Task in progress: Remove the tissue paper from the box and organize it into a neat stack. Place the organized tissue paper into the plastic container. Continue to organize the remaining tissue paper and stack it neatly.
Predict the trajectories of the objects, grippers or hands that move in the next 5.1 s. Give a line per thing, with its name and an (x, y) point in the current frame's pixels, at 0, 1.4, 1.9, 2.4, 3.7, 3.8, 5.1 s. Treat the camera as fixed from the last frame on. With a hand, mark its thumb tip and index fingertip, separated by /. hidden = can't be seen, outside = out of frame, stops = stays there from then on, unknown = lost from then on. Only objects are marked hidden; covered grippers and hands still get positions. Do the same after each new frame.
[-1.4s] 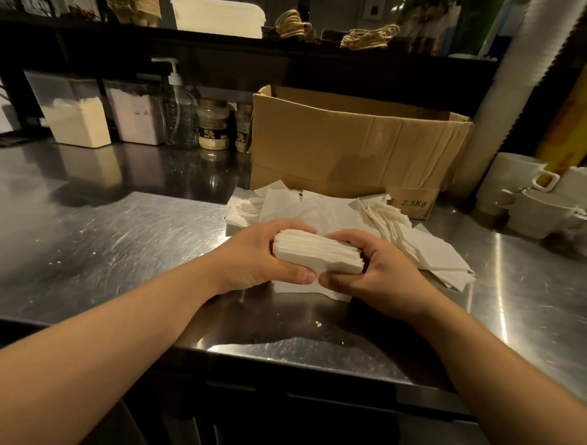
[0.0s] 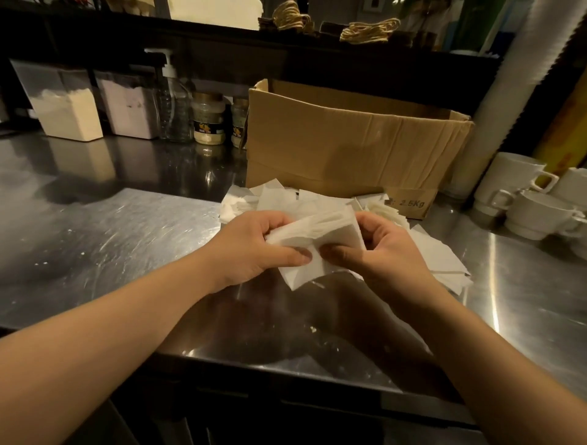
thick stack of white tissues: (315, 246) outside outside outside outside outside outside
left hand: (309, 256)/(307, 238) outside outside outside (237, 7)/(227, 11) (234, 7)/(225, 8) outside
right hand: (325, 253)/(329, 220) outside outside outside (254, 7)/(249, 4) (254, 7)/(247, 7) outside

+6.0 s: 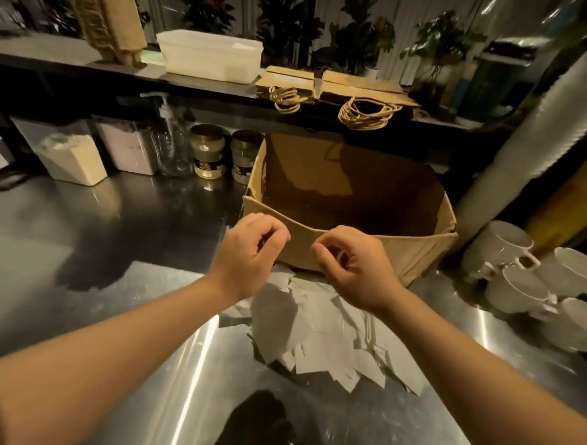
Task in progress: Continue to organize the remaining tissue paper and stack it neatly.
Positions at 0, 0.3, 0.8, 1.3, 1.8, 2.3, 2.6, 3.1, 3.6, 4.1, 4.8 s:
thin stack of white folded tissues: hidden hidden hidden hidden (266, 296) (268, 300) (265, 299) (275, 297) (276, 300) (274, 304) (250, 288)
left hand: (283, 230)/(287, 240) (285, 281)/(292, 270) (280, 287)/(285, 275) (262, 298)/(274, 284) (269, 289)/(272, 291) (272, 294)/(272, 291) (266, 281)/(266, 283) (272, 287)/(273, 278) (268, 280)/(280, 285) (280, 292)/(297, 283) (232, 260)/(261, 263)
right hand: (313, 247)/(310, 253) (304, 296)/(300, 282) (302, 311)/(298, 301) (266, 306)/(272, 303) (281, 299)/(281, 300) (269, 315)/(274, 315) (277, 304)/(280, 305) (287, 298)/(288, 288) (282, 298)/(285, 282) (284, 295)/(282, 295) (283, 295)/(278, 293)

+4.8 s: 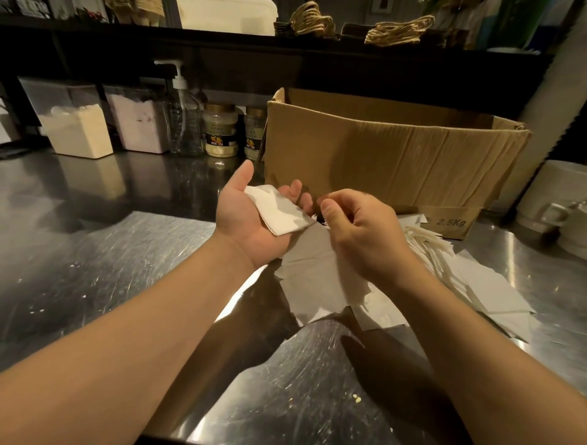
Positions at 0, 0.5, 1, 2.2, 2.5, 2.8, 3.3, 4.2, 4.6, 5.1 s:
thin stack of white folded tissues: (278, 210) (267, 202) (267, 207) (286, 217) (308, 225) (305, 226) (312, 226) (302, 223) (306, 228) (299, 234)
white folded tissue: (316, 292) (316, 292) (312, 296) (305, 212) (315, 222) (312, 225) (319, 224) hidden hidden hidden
left hand: (258, 161)/(289, 183) (261, 159)/(288, 182) (265, 165)/(293, 181) (294, 169)/(332, 192) (289, 162)/(347, 196) (302, 171)/(344, 195) (305, 174)/(344, 200) (311, 198)/(331, 199) (319, 214)/(342, 209) (316, 201)/(338, 206)
right hand: (325, 197)/(316, 203) (304, 261)/(304, 254) (299, 289)/(289, 268) (321, 195)/(321, 202) (329, 194)/(326, 200) (327, 194)/(330, 192) (339, 198)/(338, 208) (330, 194)/(334, 196) (330, 201)/(332, 205) (287, 283)/(301, 170)

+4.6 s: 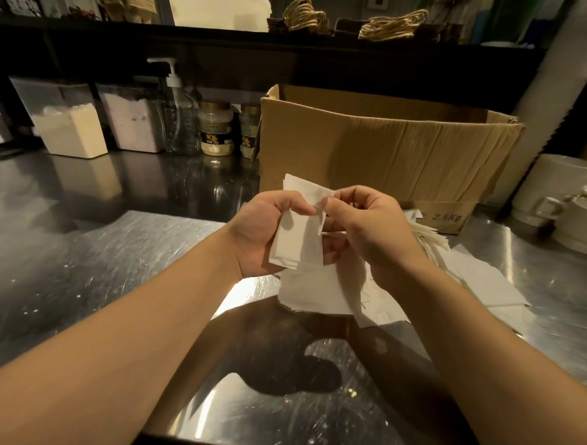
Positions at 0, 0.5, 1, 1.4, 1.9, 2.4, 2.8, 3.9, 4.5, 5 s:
thin stack of white folded tissues: (301, 224) (293, 230) (274, 208) (264, 202) (266, 204) (263, 200) (283, 226) (302, 232) (303, 233) (298, 236)
few white folded tissues: hidden hidden (313, 246) (302, 244) (304, 247) (336, 176) (317, 219) (315, 230) (309, 231) (305, 223)
left hand: (313, 210)/(336, 205) (310, 197)/(332, 202) (283, 171)/(311, 180) (267, 163)/(295, 170) (269, 165)/(296, 173) (261, 159)/(290, 167) (295, 174)/(333, 197) (298, 179)/(337, 202) (296, 180)/(332, 206) (296, 179)/(331, 207)
right hand: (324, 197)/(326, 201) (282, 279)/(295, 166) (328, 196)/(329, 189) (307, 244)/(317, 225) (308, 234)/(318, 235) (352, 181)/(347, 174) (328, 198)/(323, 201) (330, 192)/(329, 194) (330, 199)/(323, 192) (332, 201)/(331, 205)

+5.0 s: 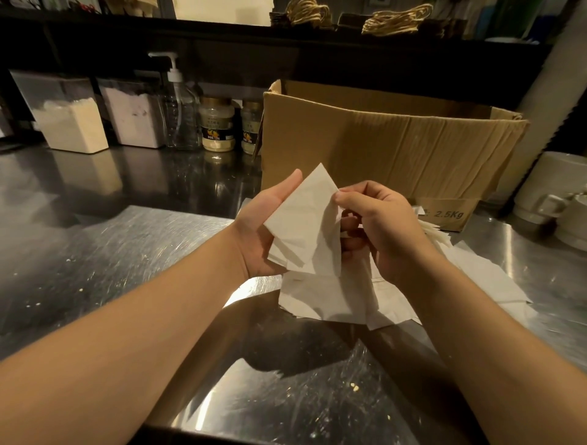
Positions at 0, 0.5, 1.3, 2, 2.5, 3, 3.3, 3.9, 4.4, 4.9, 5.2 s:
thin stack of white folded tissues: (301, 231) (300, 227) (290, 233) (307, 235) (306, 227) (302, 229) (300, 232) (293, 217) (296, 223) (299, 230) (298, 232)
few white folded tissues: (308, 218) (310, 213) (333, 215) (317, 236) (311, 227) hidden hidden hidden hidden hidden hidden
left hand: (299, 174)/(333, 202) (302, 165)/(341, 192) (302, 173)/(336, 201) (300, 174)/(333, 205) (293, 173)/(332, 202) (320, 185)/(341, 204) (317, 193)/(340, 200) (301, 173)/(324, 189) (307, 189)/(331, 196) (316, 208)/(334, 199) (317, 223)/(340, 209)
right hand: (335, 196)/(334, 201) (341, 186)/(338, 182) (348, 175)/(341, 173) (324, 201)/(334, 204) (333, 197)/(340, 206) (324, 192)/(336, 179) (288, 277)/(300, 164) (296, 230)/(302, 210) (284, 266)/(310, 167) (287, 278)/(301, 157) (310, 211)/(313, 164)

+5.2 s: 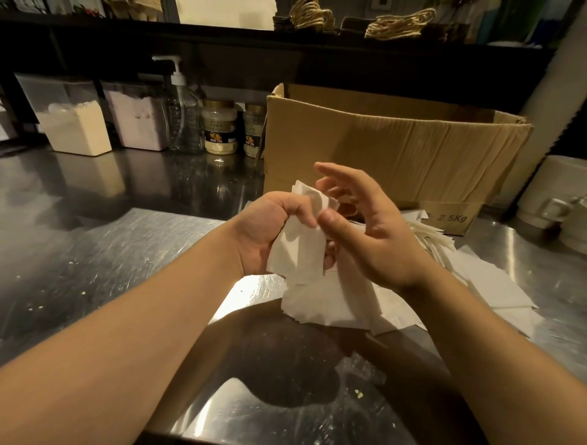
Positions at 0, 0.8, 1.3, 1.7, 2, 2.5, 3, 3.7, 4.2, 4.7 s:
thin stack of white folded tissues: (301, 236) (301, 243) (302, 245) (303, 246) (304, 242) (287, 208) (278, 202) (279, 205) (283, 205) (301, 221)
white folded tissue: hidden hidden hidden hidden hidden (321, 297) (312, 295) (319, 292) (326, 245) (321, 218)
left hand: (321, 227)/(343, 213) (322, 233)/(342, 220) (325, 236)/(344, 224) (324, 235)/(344, 221) (325, 241)/(347, 221) (301, 179)/(333, 187) (285, 169)/(315, 175) (288, 174)/(314, 180) (298, 181)/(325, 189) (300, 163)/(346, 193)
right hand: (313, 215)/(316, 167) (324, 203)/(323, 195) (328, 204)/(322, 197) (326, 205)/(312, 192) (326, 203)/(319, 198) (339, 199)/(338, 201) (299, 301)/(298, 273) (303, 268)/(300, 261) (329, 215)/(323, 218) (335, 191)/(329, 199)

